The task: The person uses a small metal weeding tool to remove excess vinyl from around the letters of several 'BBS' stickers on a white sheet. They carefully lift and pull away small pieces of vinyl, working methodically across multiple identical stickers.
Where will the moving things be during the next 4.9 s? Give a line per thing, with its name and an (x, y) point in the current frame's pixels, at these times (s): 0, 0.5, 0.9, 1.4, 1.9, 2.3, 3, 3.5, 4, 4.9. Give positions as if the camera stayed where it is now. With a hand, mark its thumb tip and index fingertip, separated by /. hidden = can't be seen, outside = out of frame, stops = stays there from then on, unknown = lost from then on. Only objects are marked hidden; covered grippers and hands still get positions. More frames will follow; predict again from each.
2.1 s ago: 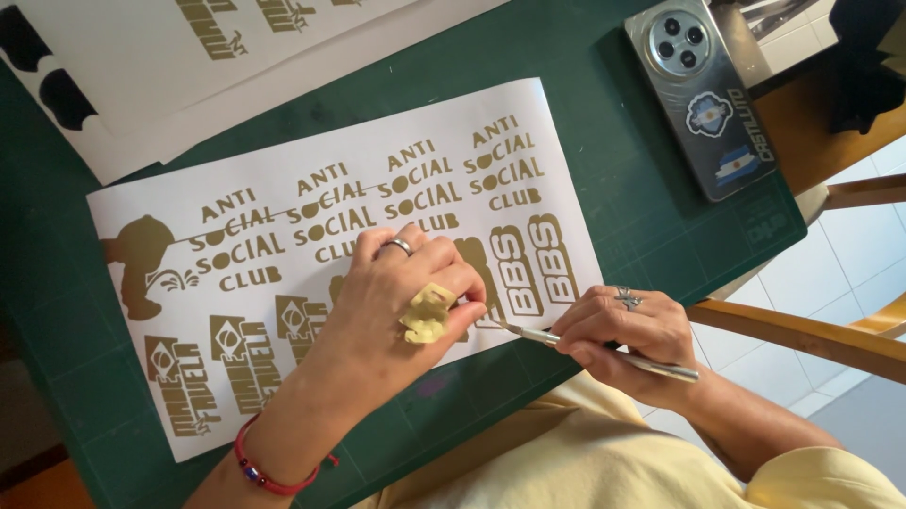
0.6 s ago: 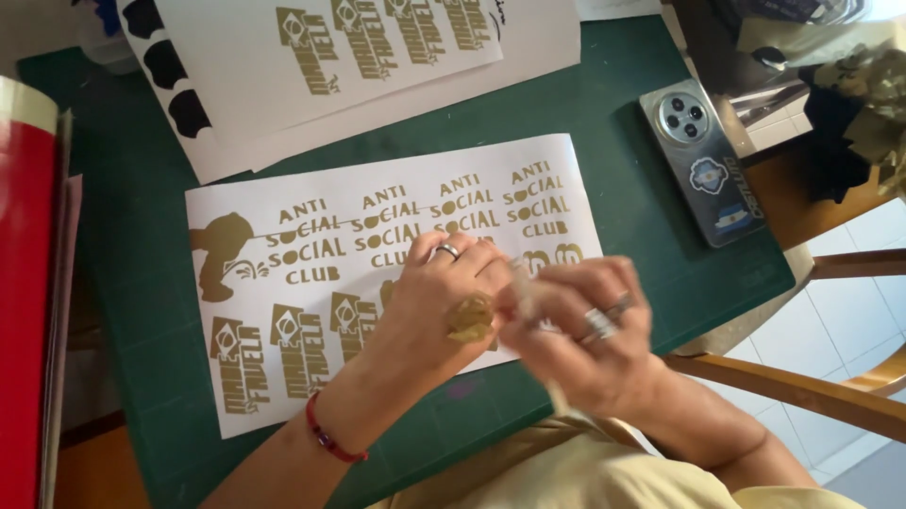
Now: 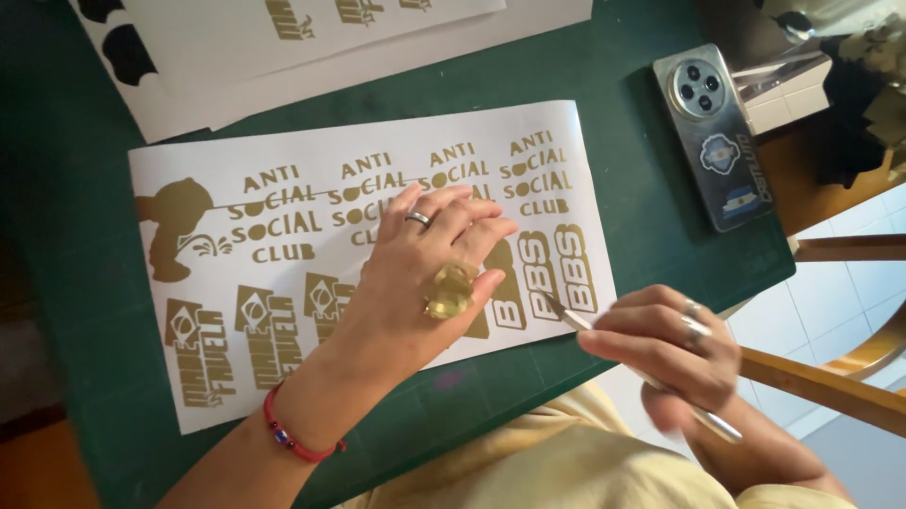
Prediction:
silver metal weeding knife: (644, 372) (611, 350) (605, 344) (601, 337) (606, 337) (601, 333) (597, 333) (597, 338) (590, 340) (588, 338)
left hand: (493, 273)/(510, 231) (492, 282)/(510, 227) (496, 285)/(510, 227) (505, 295)/(489, 280) (506, 286)/(490, 286) (502, 285)/(489, 285) (503, 271)/(488, 281) (499, 269)/(486, 278) (500, 266)/(486, 275) (494, 260)/(487, 267)
right hand: (676, 430)/(588, 338) (579, 338)/(575, 333) (572, 335)/(569, 328) (573, 332)/(568, 322) (576, 332)/(573, 323) (569, 337)/(565, 319) (565, 336)/(560, 321) (566, 340)/(562, 324) (560, 339)/(555, 326) (560, 335)/(555, 325)

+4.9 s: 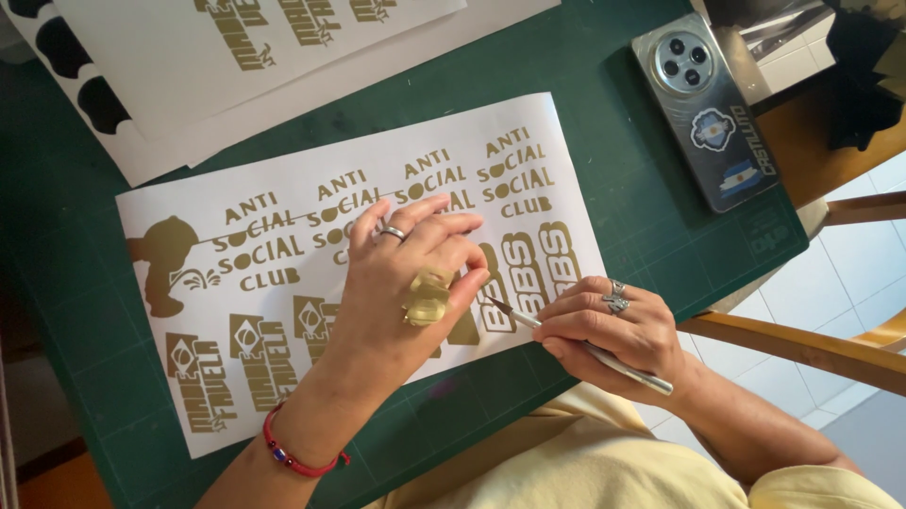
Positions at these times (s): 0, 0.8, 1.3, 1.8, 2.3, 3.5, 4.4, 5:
silver metal weeding knife: (578, 344) (578, 279) (475, 346) (628, 353) (586, 334) (582, 323) (582, 316) (581, 313)
wad of gold vinyl scraps: (426, 297) (407, 308) (435, 302) (418, 287) (427, 298) (428, 298) (432, 301) (447, 305)
left hand: (477, 267)/(470, 276) (493, 273)/(488, 247) (489, 281)/(490, 243) (465, 260)/(476, 217) (467, 268)/(477, 225) (428, 264)/(472, 248) (430, 271)/(471, 273) (488, 261)/(477, 263)
right hand: (548, 343)/(544, 331) (524, 284)/(548, 280) (450, 318)/(450, 328) (643, 419)/(565, 313) (563, 332)/(545, 315) (563, 319)/(548, 308) (559, 314)/(548, 301) (558, 313)/(547, 300)

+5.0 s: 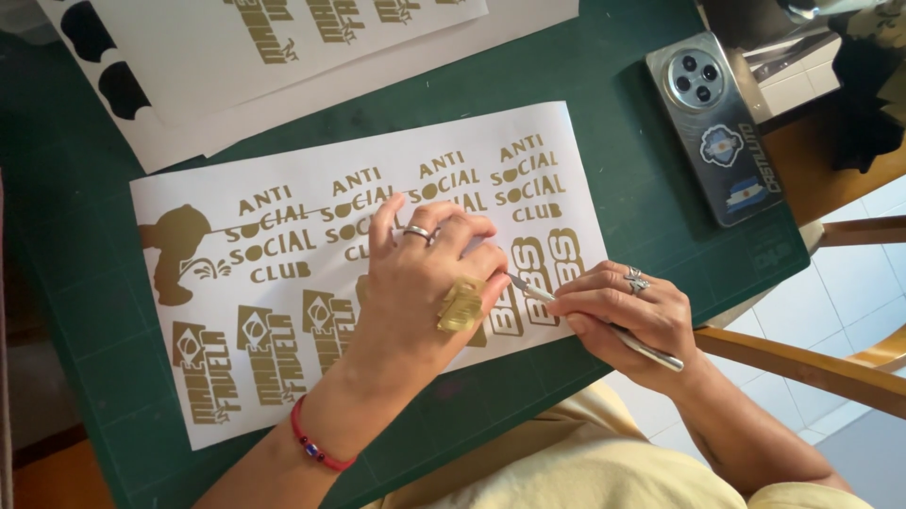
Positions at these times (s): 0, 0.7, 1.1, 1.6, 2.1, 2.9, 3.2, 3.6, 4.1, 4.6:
silver metal weeding knife: (593, 321) (590, 321) (591, 322) (587, 321) (588, 321) (616, 327) (655, 304) (625, 286) (588, 306) (573, 401)
wad of gold vinyl scraps: (459, 307) (438, 296) (433, 294) (429, 290) (423, 288) (400, 291) (404, 311) (431, 294) (446, 272) (452, 296)
left hand: (501, 265)/(490, 267) (482, 252)/(479, 261) (480, 253)/(475, 262) (479, 252)/(474, 264) (469, 244)/(471, 259) (473, 236)/(474, 241) (497, 252)/(483, 222) (498, 250)/(491, 215) (481, 246)/(485, 201) (474, 311)/(480, 220)
right hand: (570, 319)/(559, 306) (571, 320)/(556, 306) (574, 323)/(559, 308) (568, 326)/(555, 306) (567, 329)/(555, 306) (603, 337)/(571, 310) (606, 291)/(590, 259) (559, 228)/(565, 222) (478, 352)/(464, 327) (561, 449)/(542, 388)

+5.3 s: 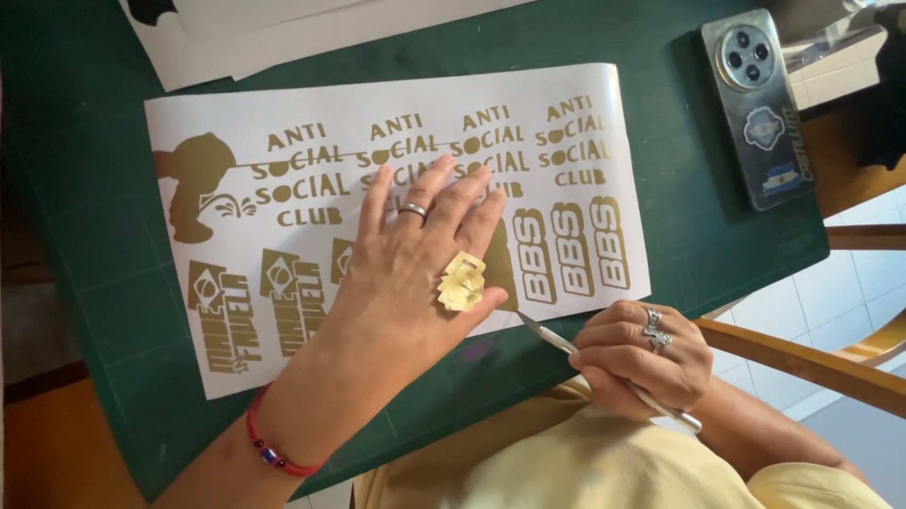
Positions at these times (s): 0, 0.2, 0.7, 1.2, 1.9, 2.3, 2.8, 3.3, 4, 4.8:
silver metal weeding knife: (609, 370) (608, 370) (606, 365) (609, 365) (604, 361) (600, 367) (597, 367) (593, 366) (623, 325) (688, 399)
wad of gold vinyl scraps: (462, 281) (464, 284) (458, 289) (469, 308) (457, 296) (454, 287) (457, 286) (452, 281) (432, 297) (441, 282)
left hand: (502, 292)/(500, 193) (505, 297)/(501, 193) (501, 301)/(497, 218) (507, 307)/(494, 295) (501, 288)/(488, 305) (496, 281)/(485, 294) (495, 281)/(486, 295) (499, 271)/(490, 277) (524, 263)/(525, 243) (486, 251)/(513, 208)
right hand: (579, 367)/(578, 356) (582, 360)/(579, 353) (583, 356)/(576, 347) (585, 356)/(579, 347) (583, 356)/(574, 347) (568, 367)/(565, 353) (571, 359)/(562, 348) (562, 353)/(558, 347) (559, 298)/(568, 252) (569, 423)/(542, 338)

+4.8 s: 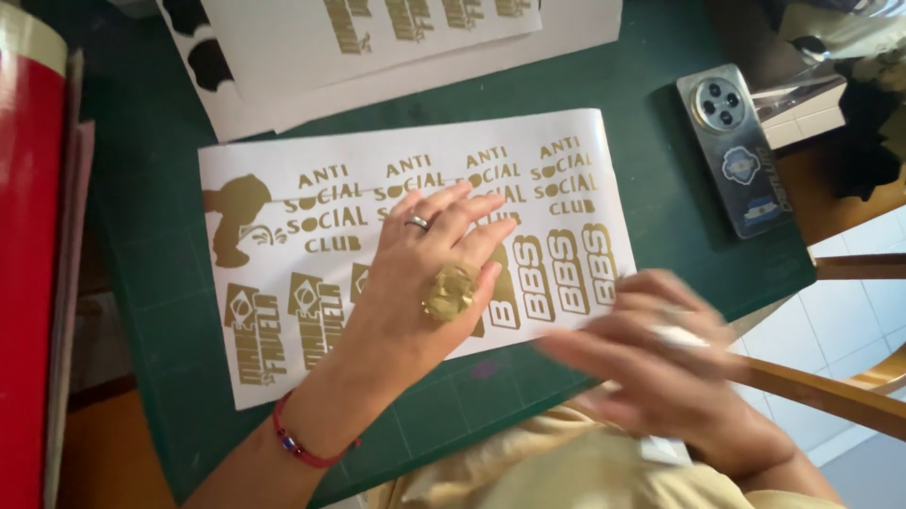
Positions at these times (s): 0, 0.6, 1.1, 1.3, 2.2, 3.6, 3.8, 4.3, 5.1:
silver metal weeding knife: (672, 382) (600, 360) (596, 357) (598, 356) (593, 346) (582, 350) (579, 346) (579, 348) (614, 327)
left hand: (490, 264)/(513, 225) (491, 285)/(506, 226) (490, 287)/(507, 228) (494, 285)/(507, 230) (499, 279)/(485, 287) (495, 271)/(486, 280) stops
right hand: (566, 407)/(541, 336) (578, 376)/(567, 339) (571, 346)/(564, 338) (571, 341)/(565, 336) (570, 339)/(564, 328) (555, 339)/(549, 329) (553, 335)/(547, 325) (554, 335)/(547, 327) (594, 326)/(581, 322)

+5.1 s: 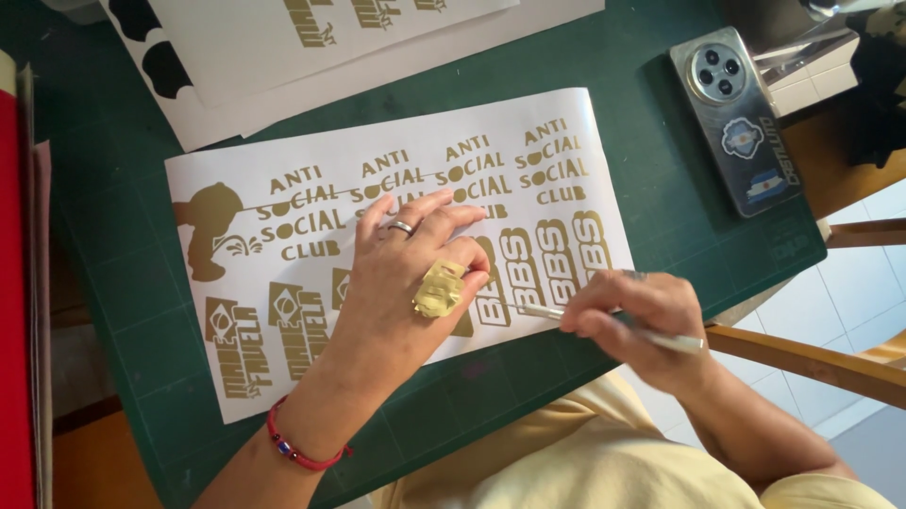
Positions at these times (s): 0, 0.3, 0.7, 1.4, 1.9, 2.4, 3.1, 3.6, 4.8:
silver metal weeding knife: (609, 325) (597, 303) (587, 299) (594, 295) (594, 299) (586, 298) (584, 283) (577, 263) (579, 261)
wad of gold vinyl scraps: (439, 288) (440, 289) (439, 288) (438, 288) (433, 286) (437, 287) (433, 286) (432, 285) (419, 276)
left hand: (481, 269)/(472, 282) (480, 269)/(472, 282) (481, 269)/(472, 282) (481, 269)/(472, 282) (479, 269)/(470, 280) (479, 269)/(472, 282) (480, 267)/(472, 277) (481, 264)/(473, 277) (474, 257)/(473, 260)
right hand: (587, 326)/(575, 320) (595, 292)/(568, 296) (587, 287)/(560, 292) (592, 284)/(566, 291) (592, 287)/(565, 291) (587, 290)/(559, 287) (582, 274)/(556, 279) (572, 246)/(560, 267) (570, 245)/(561, 268)

